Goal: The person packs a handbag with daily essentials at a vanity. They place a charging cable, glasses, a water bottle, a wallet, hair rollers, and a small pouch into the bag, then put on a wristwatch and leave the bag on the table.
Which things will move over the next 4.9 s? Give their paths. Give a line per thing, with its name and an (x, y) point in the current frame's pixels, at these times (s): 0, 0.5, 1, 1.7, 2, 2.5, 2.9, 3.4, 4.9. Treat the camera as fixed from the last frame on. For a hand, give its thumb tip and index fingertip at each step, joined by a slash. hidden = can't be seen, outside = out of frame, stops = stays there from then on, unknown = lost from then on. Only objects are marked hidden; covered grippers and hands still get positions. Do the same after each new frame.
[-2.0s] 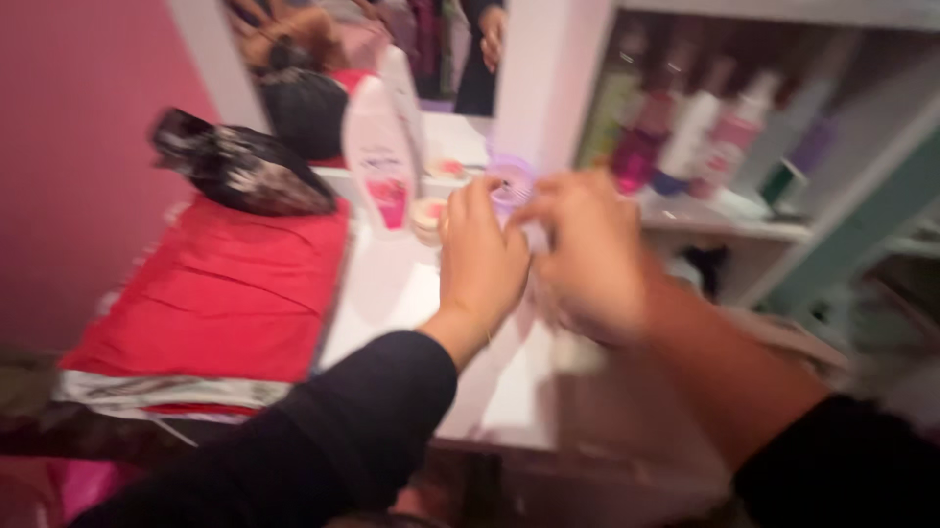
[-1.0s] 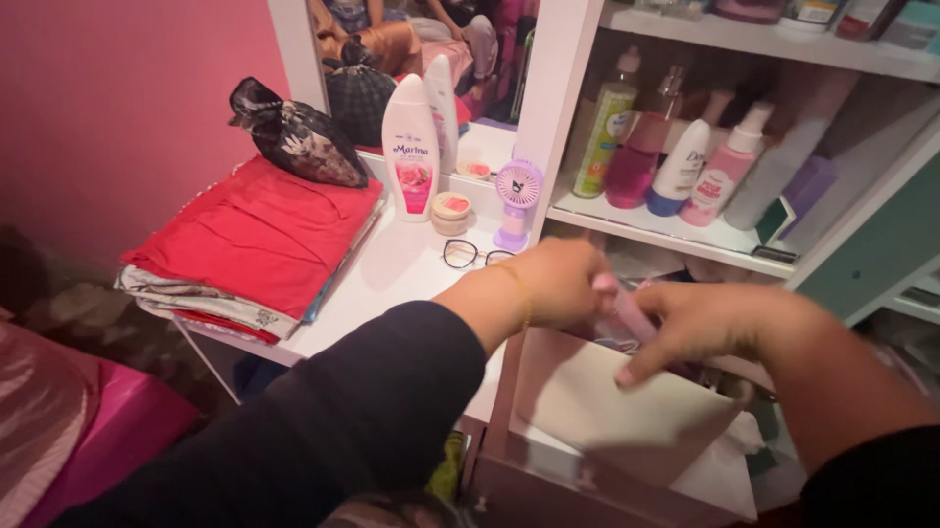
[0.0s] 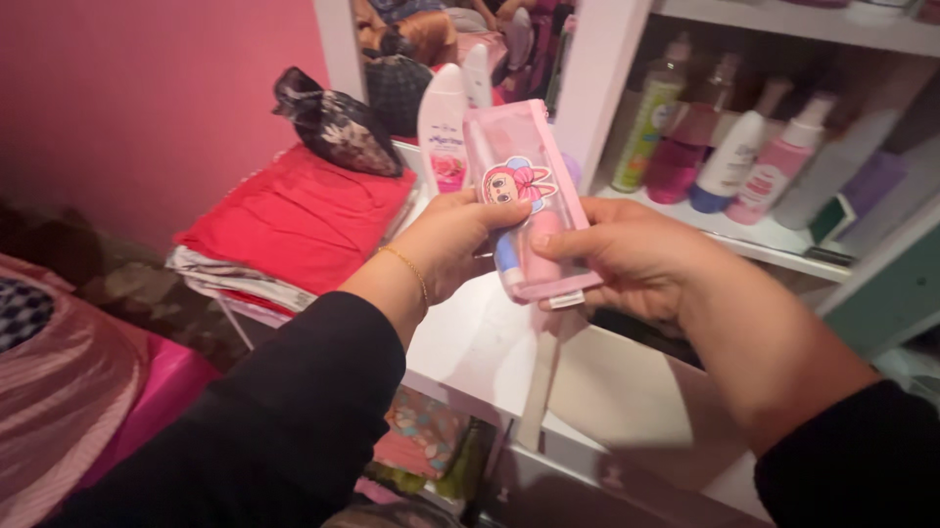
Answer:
pink cartoon pencil case: (529, 198) (443, 228) (412, 304) (409, 257) (400, 252) (405, 229) (399, 261) stops
cream handbag: (646, 396) (646, 396) (646, 396) (646, 396) (646, 396) (646, 396) (646, 396) (699, 385) (671, 415)
left hand: (523, 204)/(529, 197) (446, 245)/(451, 236) (414, 315)/(417, 318) (398, 301)/(397, 273) (395, 304)/(399, 275) (409, 279)/(410, 231) (543, 235)/(538, 209) (645, 333)/(650, 329) (609, 419)/(618, 402)
right hand: (540, 238)/(525, 227) (440, 273)/(428, 255) (416, 313)/(449, 291) (399, 284)/(420, 287) (388, 286)/(402, 286) (414, 304)/(437, 253) (533, 254)/(553, 245) (690, 343)/(684, 338) (618, 415)/(589, 360)

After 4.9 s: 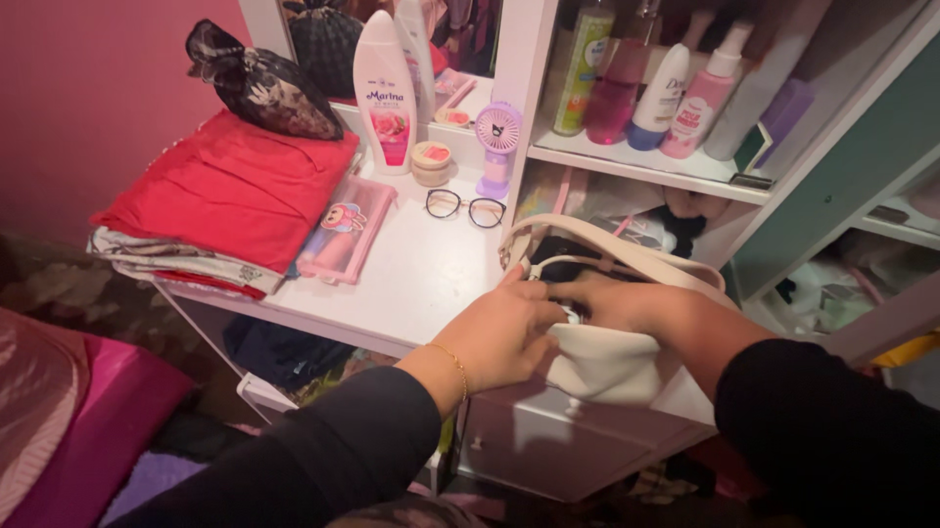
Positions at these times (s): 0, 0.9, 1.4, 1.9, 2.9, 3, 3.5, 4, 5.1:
bunch of pink and white cables: hidden hidden (591, 200) (584, 139) (472, 64) (439, 60) (364, 76) (417, 108) (379, 190)
cream handbag: (609, 334) (607, 326) (567, 322) stops
left hand: (554, 344)/(562, 329) (545, 313)/(557, 286) (651, 251)/(558, 159) (642, 209)/(641, 201) (459, 52)/(490, 40) (427, 44)/(456, 37) (340, 54)/(354, 47) (407, 88)/(420, 93) (378, 184)/(384, 171)
right hand: (567, 345)/(539, 299) (567, 312)/(552, 317) (578, 163)/(577, 188) (583, 90)/(570, 113) (483, 100)/(482, 76) (453, 103)/(452, 79) (417, 148)/(399, 168) (457, 88)/(403, 127) (387, 154)/(377, 175)

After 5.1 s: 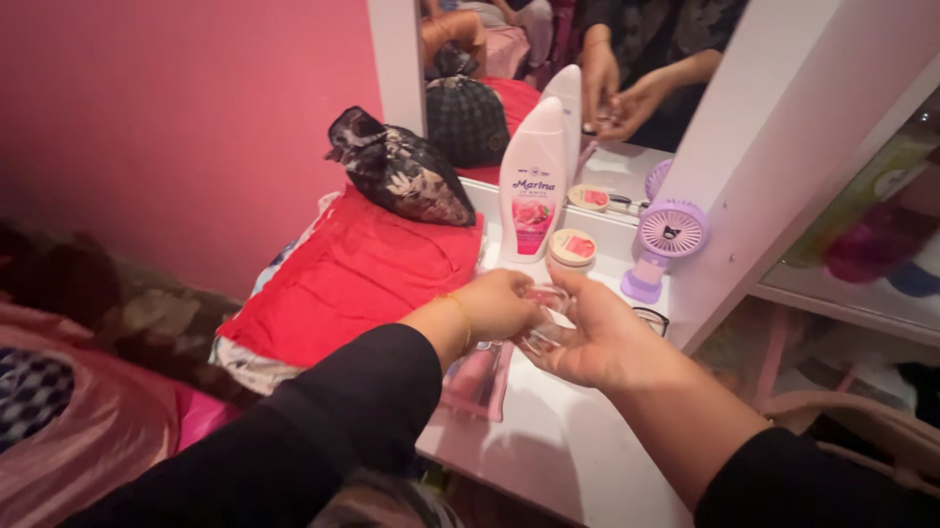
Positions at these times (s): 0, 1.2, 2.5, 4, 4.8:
bunch of pink and white cables: (543, 315) (549, 312) (561, 344) stops
cream handbag: (837, 462) (837, 462) outside outside outside
left hand: (547, 313)/(545, 288) (560, 321)/(535, 284) outside outside outside/(889, 402)
right hand: (558, 276)/(540, 296) (573, 330)/(583, 332) outside/(915, 521) outside outside

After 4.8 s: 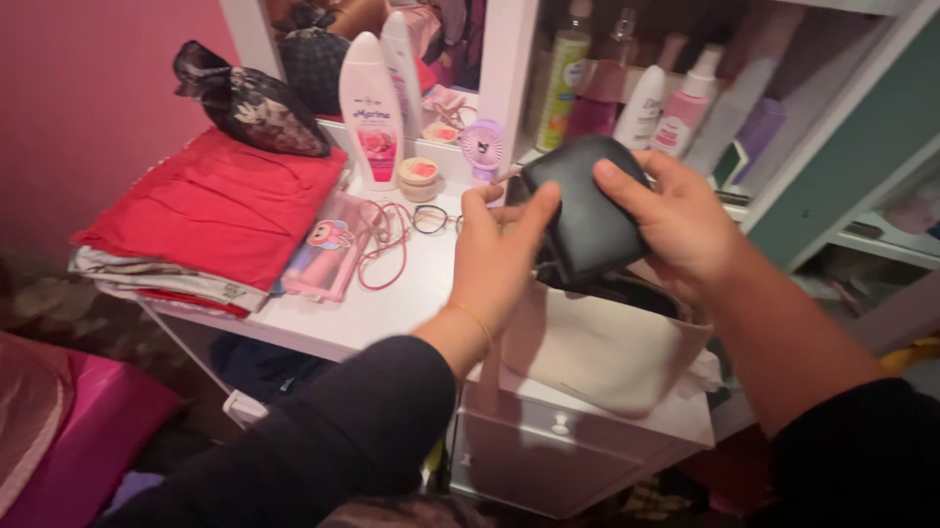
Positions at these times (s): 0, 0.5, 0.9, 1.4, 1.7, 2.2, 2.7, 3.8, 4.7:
black wallet: (585, 208) (443, 246) (420, 281) (427, 274) stops
white hair roller: hidden hidden hidden hidden hidden (604, 293) (616, 196) (405, 200) (418, 79)
cream handbag: (609, 337) (609, 337) (609, 337) (609, 337) (611, 336) (622, 335) (617, 316) stops
left hand: (552, 194)/(510, 190) (451, 247)/(443, 226) (423, 283)/(405, 274) (469, 210)/(452, 199) (553, 326)/(556, 316) (568, 329)/(580, 313) (633, 232)/(606, 193) (388, 152)/(427, 175) (399, 32)/(454, 53)
right hand: (609, 168)/(592, 168) (474, 203)/(471, 190) (485, 201)/(488, 194) (609, 209)/(599, 218) (599, 303)/(618, 314) (607, 298)/(597, 291) (652, 204)/(664, 170) (427, 200)/(429, 188) (431, 73)/(442, 62)

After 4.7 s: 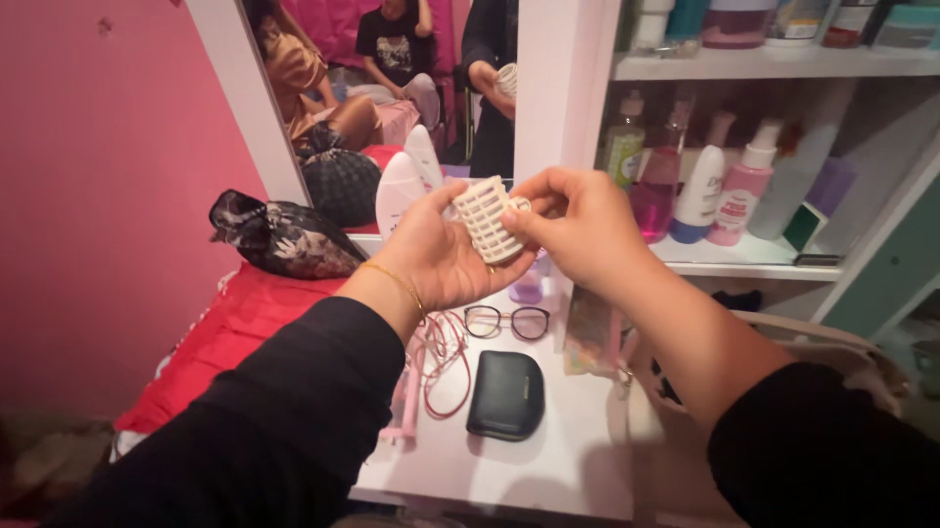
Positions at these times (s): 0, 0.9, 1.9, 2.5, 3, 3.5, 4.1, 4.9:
white hair roller: (491, 221) (462, 337) (464, 251) (467, 260) stops
clear zip pouch of colorful items: (592, 330) (592, 330) (592, 330) (592, 330) (592, 330) (592, 330) (619, 330) (553, 290)
cream handbag: (734, 425) (734, 425) (734, 425) (734, 425) (745, 452) (752, 461) (748, 478) (748, 478)
left hand: (465, 179)/(526, 193) (471, 345)/(467, 344) (478, 258)/(445, 254) (527, 290)/(511, 250) (677, 386)/(670, 346) (684, 399)/(667, 369) (554, 344)/(582, 377) (522, 311)/(527, 302)
right hand: (510, 218)/(515, 202) (440, 368)/(454, 315) (504, 330)/(526, 299) (541, 288)/(544, 278) (764, 368)/(750, 370) (684, 360)/(674, 361) (649, 307)/(650, 308) (607, 305)/(582, 310)

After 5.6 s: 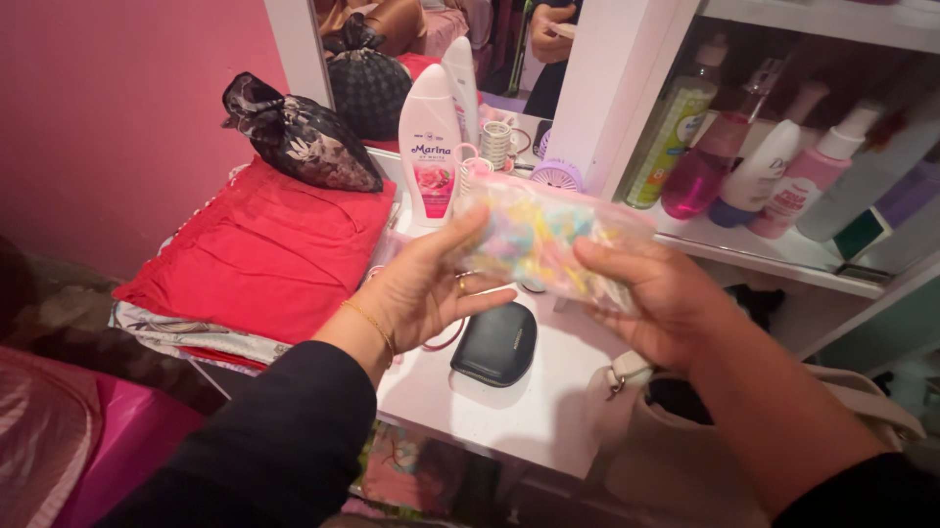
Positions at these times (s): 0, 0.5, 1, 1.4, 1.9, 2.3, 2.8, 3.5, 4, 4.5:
clear zip pouch of colorful items: (546, 239) (546, 252) (579, 288) (692, 304) (637, 272) (606, 287) (577, 306) (603, 296) hidden hidden
left hand: (482, 223)/(504, 223) (504, 250)/(503, 256) (519, 260)/(542, 278) (561, 287)/(578, 310) (558, 305)/(569, 317) (540, 312)/(549, 325) (479, 319)/(473, 319) (472, 284)/(425, 218) (469, 280)/(432, 216) (459, 282)/(420, 226)
right hand: (588, 250)/(574, 243) (579, 249)/(563, 243) (623, 261)/(603, 267) (751, 293)/(741, 292) (653, 278)/(648, 268) (614, 306)/(607, 287) (581, 250)/(593, 220) (462, 261)/(507, 181) (464, 272)/(500, 205) (457, 284)/(493, 220)

